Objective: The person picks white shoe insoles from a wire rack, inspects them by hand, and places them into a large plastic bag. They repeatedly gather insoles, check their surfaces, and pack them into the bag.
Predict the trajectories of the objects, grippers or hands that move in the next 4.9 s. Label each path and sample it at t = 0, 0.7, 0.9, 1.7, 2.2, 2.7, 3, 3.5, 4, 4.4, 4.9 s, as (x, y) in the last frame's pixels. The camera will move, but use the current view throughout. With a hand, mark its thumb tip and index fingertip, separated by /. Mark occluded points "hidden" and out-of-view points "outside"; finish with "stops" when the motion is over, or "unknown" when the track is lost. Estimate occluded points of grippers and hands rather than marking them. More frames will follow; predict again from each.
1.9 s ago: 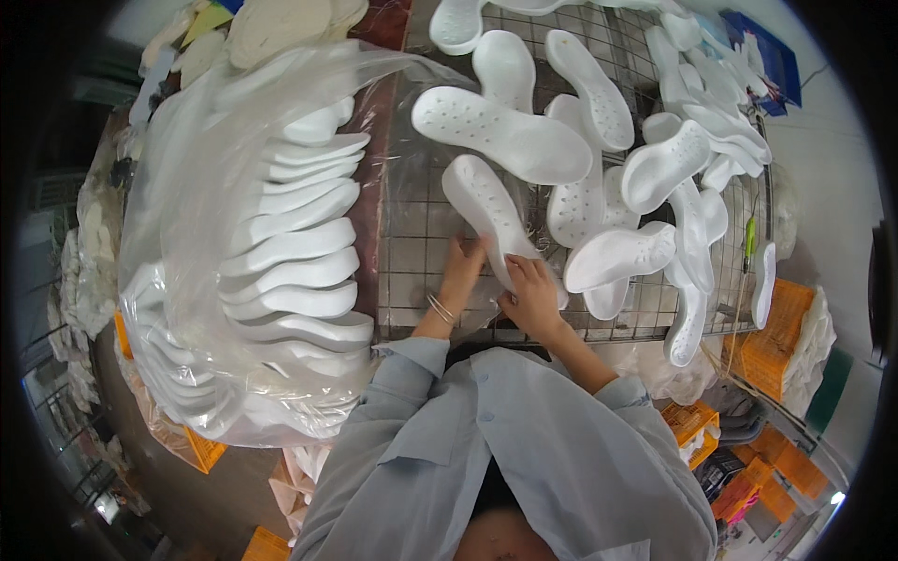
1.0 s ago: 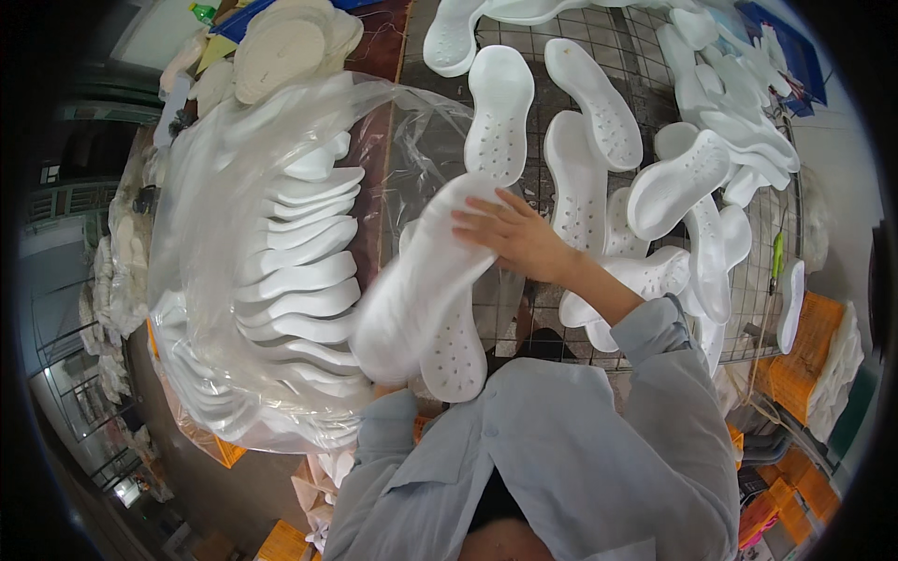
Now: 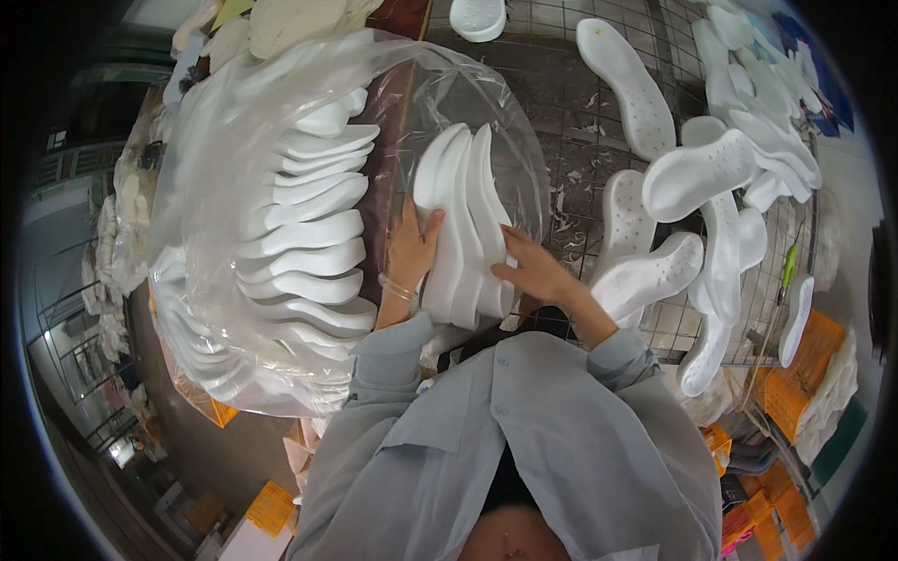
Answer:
large clear plastic bag: (260, 224) (260, 224) (260, 224) (260, 224) (260, 224) (263, 245) (262, 248) (221, 226) (235, 254) (268, 262) (291, 243)
stack of white insoles: (462, 224) (468, 224) (471, 224) (474, 216) (458, 240) (471, 197) (292, 274) (240, 273) (208, 272) (190, 272) (218, 248)
white perforated insole: (626, 87) (512, 182) (517, 196) (522, 209) hidden hidden hidden hidden hidden hidden hidden
left hand: (431, 213)/(404, 193) (420, 209)/(415, 207) (419, 202)/(415, 203) (414, 199)/(426, 201) (413, 281)/(407, 233) (293, 240)/(250, 212) (171, 204)/(177, 199) (147, 190)/(141, 168) (128, 203)/(116, 198) (187, 294)/(171, 283) (201, 247)/(193, 243)
right hand: (505, 254)/(503, 229) (536, 257)/(538, 223) (530, 242)/(522, 226) (522, 204)/(530, 212) (530, 192)/(511, 185) (520, 285)/(542, 222) (408, 295)/(402, 156) (186, 194)/(155, 169) (213, 222)/(199, 189) (159, 270)/(160, 256) (467, 249)/(456, 238)

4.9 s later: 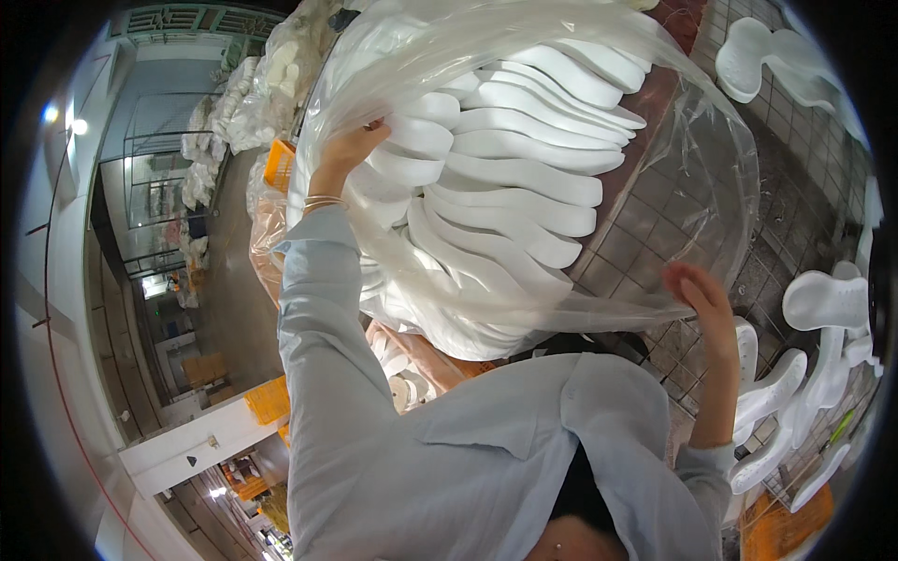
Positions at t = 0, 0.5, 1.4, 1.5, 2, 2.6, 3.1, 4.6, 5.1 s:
large clear plastic bag: (477, 175) (466, 175) (442, 194) (441, 194) (450, 175) (436, 193) (508, 107) stops
stack of white insoles: (414, 140) (410, 146) (414, 161) (416, 161) (427, 144) (418, 150) (410, 156) hidden hidden
stack of white insoles: hidden hidden hidden hidden hidden hidden hidden (735, 347) (729, 365)
left hand: (393, 130)/(381, 122) (401, 149)/(394, 104) (432, 139)/(432, 106) (434, 140)/(432, 104) (420, 148)/(431, 136) (465, 179)/(464, 154) (477, 282)/(476, 252) (475, 96)/(465, 98) (487, 91)/(470, 91)
right hand: (683, 278)/(672, 263) (633, 256)/(630, 252) (432, 132)/(430, 125) (435, 134)/(431, 125) (686, 190)/(686, 192) (520, 96)/(524, 93) (516, 87)/(521, 83) (716, 356)/(710, 365) (706, 383)/(743, 359)

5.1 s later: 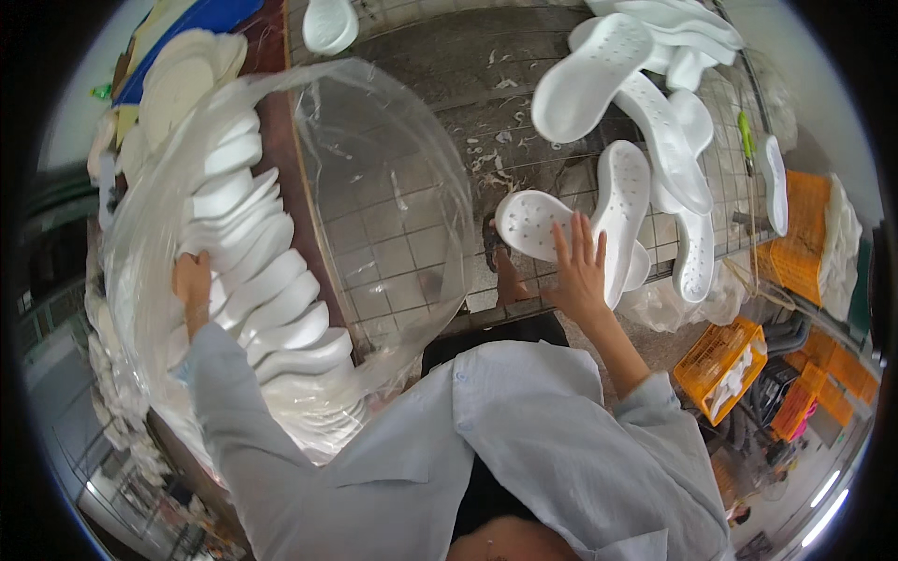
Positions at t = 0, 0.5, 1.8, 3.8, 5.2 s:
stack of white insoles: (554, 236) (478, 204) (567, 75) (487, 140) (419, 167)
white perforated insole: (619, 217) (579, 190) hidden hidden hidden
white perforated insole: (592, 77) (592, 77) (587, 29) hidden hidden
left hand: (203, 254)/(197, 263) (474, 226)/(480, 223) (556, 72)/(511, 34) (477, 139)/(454, 133) (440, 152)/(446, 162)
right hand: (555, 269)/(559, 219) (562, 227)/(610, 184) (620, 67)/(613, 14) (679, 130)/(674, 112) (642, 23)/(631, 16)

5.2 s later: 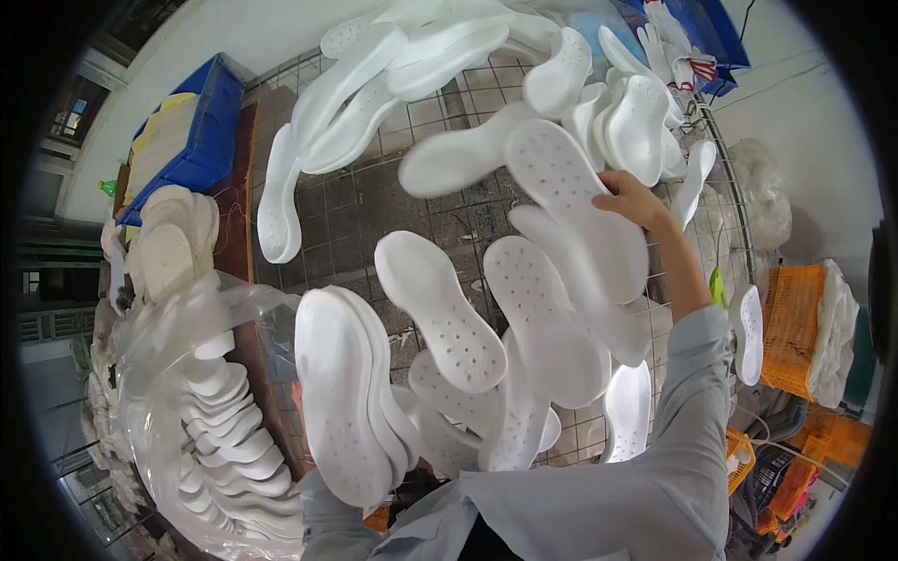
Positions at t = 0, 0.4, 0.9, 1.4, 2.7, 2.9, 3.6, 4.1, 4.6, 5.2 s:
stack of white insoles: (351, 393) (411, 404) (376, 429) (365, 431) (390, 429) (398, 438) (335, 441) (332, 442) (349, 433) (369, 436)
white perforated insole: (463, 151) (468, 143) (405, 209) (381, 219) (381, 219) (381, 219) hidden hidden hidden hidden
white perforated insole: (558, 73) (558, 73) (545, 76) (529, 78) (534, 79) (502, 37) hidden hidden hidden hidden
white perforated insole: hidden (577, 141) (577, 141) (581, 172) (455, 267) (455, 267) hidden hidden hidden hidden
white perforated insole: (578, 208) (425, 399) hidden hidden hidden hidden hidden hidden hidden hidden
left hand: (368, 380)/(381, 375) (387, 381)/(395, 369) (280, 351)/(284, 340) (290, 377)/(295, 362) (355, 439)/(370, 430) (360, 444)/(375, 431) (308, 464)/(295, 444) (317, 457)/(318, 453) (308, 458)/(305, 455) (296, 506)/(287, 496)
right hand: (595, 205)/(588, 189) (506, 267)/(479, 230) (493, 158)/(518, 137) (644, 214)/(630, 191) (525, 119)/(510, 101) (526, 35)/(520, 25) (368, 443)/(378, 415) (318, 434)/(328, 388) (324, 422)/(346, 360) (343, 426)/(363, 362)

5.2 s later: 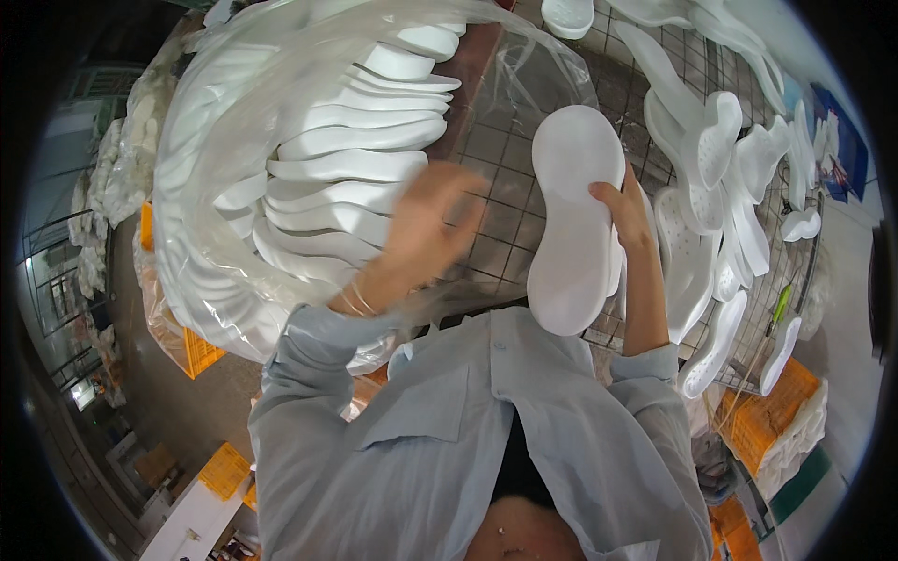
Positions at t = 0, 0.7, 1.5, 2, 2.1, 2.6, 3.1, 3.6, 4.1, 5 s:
large clear plastic bag: (295, 182) (295, 182) (295, 182) (295, 182) (295, 182) (303, 178) (276, 145) (277, 144) (284, 153) (284, 153)
stack of white insoles: (575, 217) (548, 230) (528, 229) (519, 234) (520, 235) (581, 216) (340, 28) (345, 81) (357, 108) (415, 101)
left hand: (505, 241)/(510, 218) (523, 234)/(514, 229) (555, 309)/(546, 270) (542, 314)/(533, 278) (541, 314)/(530, 282) (343, 143)/(306, 107) outside (287, 97)/(289, 110) (287, 101)/(310, 88) (316, 132)/(372, 101)
right hand: (587, 185)/(607, 151) (553, 212)/(589, 164) (528, 219)/(570, 164) unknown

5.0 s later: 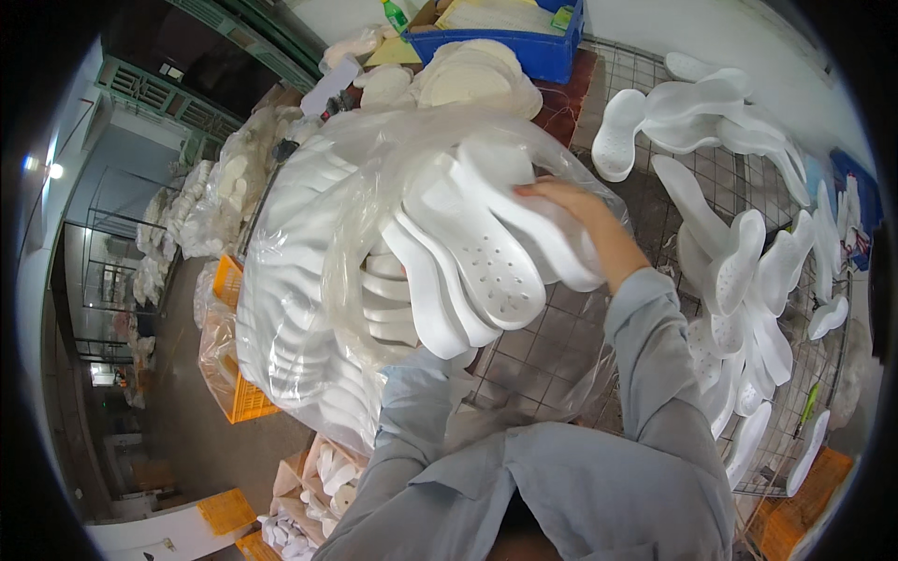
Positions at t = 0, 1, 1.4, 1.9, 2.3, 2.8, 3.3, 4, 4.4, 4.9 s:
large clear plastic bag: (365, 266) (365, 266) (365, 266) (386, 271) (364, 249) (356, 216) (384, 246) stops
stack of white insoles: (484, 245) (580, 305) (594, 308) (650, 295) (436, 198) (342, 167) hidden hidden hidden hidden
stack of white insoles: hidden hidden hidden hidden hidden hidden (650, 357) (623, 290) (577, 351) (561, 372)
white perforated insole: hidden hidden hidden hidden hidden hidden hidden (677, 390) (660, 387) (550, 377)
left hand: (404, 263)/(450, 243) (547, 313)/(543, 297) (546, 326)/(545, 295) (408, 226)/(391, 192) (351, 101)/(349, 104) (406, 185)/(415, 139) (296, 179)/(277, 169) (614, 294)/(614, 294) (534, 344)/(555, 335) (534, 338)/(569, 348)
right hand: (524, 188)/(529, 186) (595, 289)/(618, 273) (577, 268)/(631, 227) (691, 254)/(670, 245) (386, 159)/(398, 126) (365, 104)/(371, 89) (401, 233)/(398, 225) (682, 340)/(700, 314) (633, 413)/(649, 388) (684, 383)/(702, 365)

